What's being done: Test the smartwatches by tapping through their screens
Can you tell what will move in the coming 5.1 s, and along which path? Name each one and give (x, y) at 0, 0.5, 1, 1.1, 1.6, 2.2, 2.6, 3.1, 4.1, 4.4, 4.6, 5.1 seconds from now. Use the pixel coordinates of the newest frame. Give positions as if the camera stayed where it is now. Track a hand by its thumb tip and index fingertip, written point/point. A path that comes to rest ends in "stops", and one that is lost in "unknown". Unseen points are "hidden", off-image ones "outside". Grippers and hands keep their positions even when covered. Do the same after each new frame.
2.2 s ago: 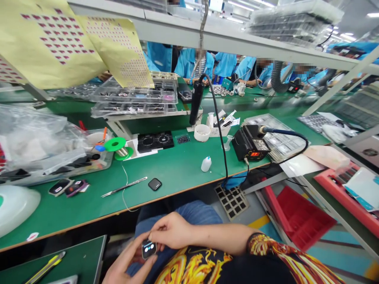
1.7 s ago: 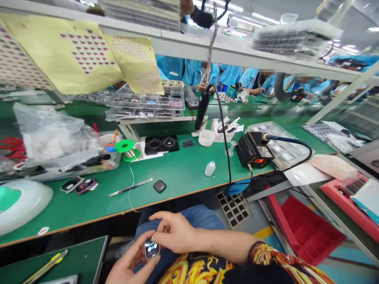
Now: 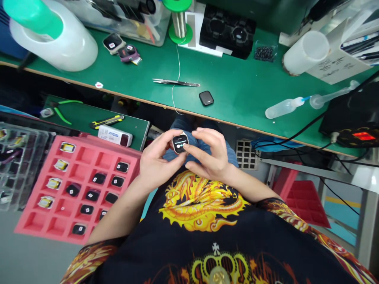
right hand: (186, 166)/(182, 148) (186, 167)/(184, 148) (184, 168)/(183, 150) (184, 168)/(183, 150) (185, 168)/(184, 149) (180, 174)/(178, 153) (185, 171)/(184, 150) (186, 173)/(184, 152) (184, 175)/(184, 149) (184, 177)/(182, 151) (183, 177)/(180, 152) (186, 173)/(186, 149)

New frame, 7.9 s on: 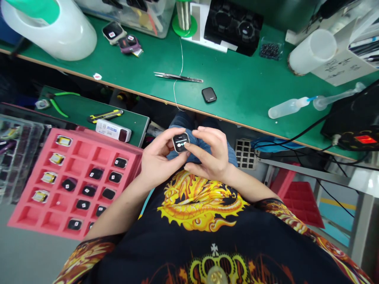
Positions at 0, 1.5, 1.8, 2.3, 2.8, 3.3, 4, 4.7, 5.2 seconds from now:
right hand: (184, 170)/(184, 147) (180, 174)/(179, 149) (184, 174)/(182, 146) (184, 171)/(184, 147) (185, 169)/(185, 145) (187, 168)/(188, 144) (189, 145)/(189, 146) (193, 146)/(188, 138) (194, 143)/(189, 137)

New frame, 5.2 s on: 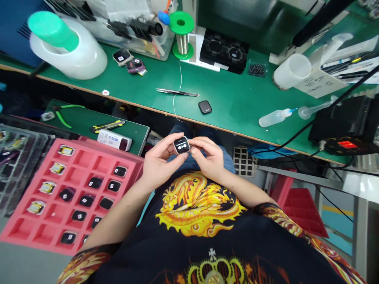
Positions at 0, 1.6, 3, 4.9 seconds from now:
silver-cased smartwatch body: (181, 145) (189, 137) (186, 143) (183, 145)
right hand: (191, 150)/(186, 144) (199, 136)/(187, 134) (192, 141)/(187, 141) (184, 146)/(186, 146)

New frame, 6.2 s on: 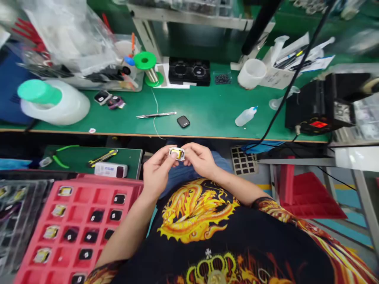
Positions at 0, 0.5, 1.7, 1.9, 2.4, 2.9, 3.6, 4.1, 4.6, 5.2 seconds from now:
silver-cased smartwatch body: (176, 154) (180, 152) (179, 156) (178, 157) (177, 158) (177, 159) (178, 160) (177, 157) (176, 152) (78, 196)
right hand: (181, 146)/(179, 152) (181, 149)/(181, 154) (183, 150)/(184, 157) (181, 152)/(182, 157) (178, 153)/(182, 159) (177, 154)/(180, 159) (179, 154)/(182, 160) (181, 155)/(181, 157) (179, 153)/(182, 152) (179, 148)/(184, 148)

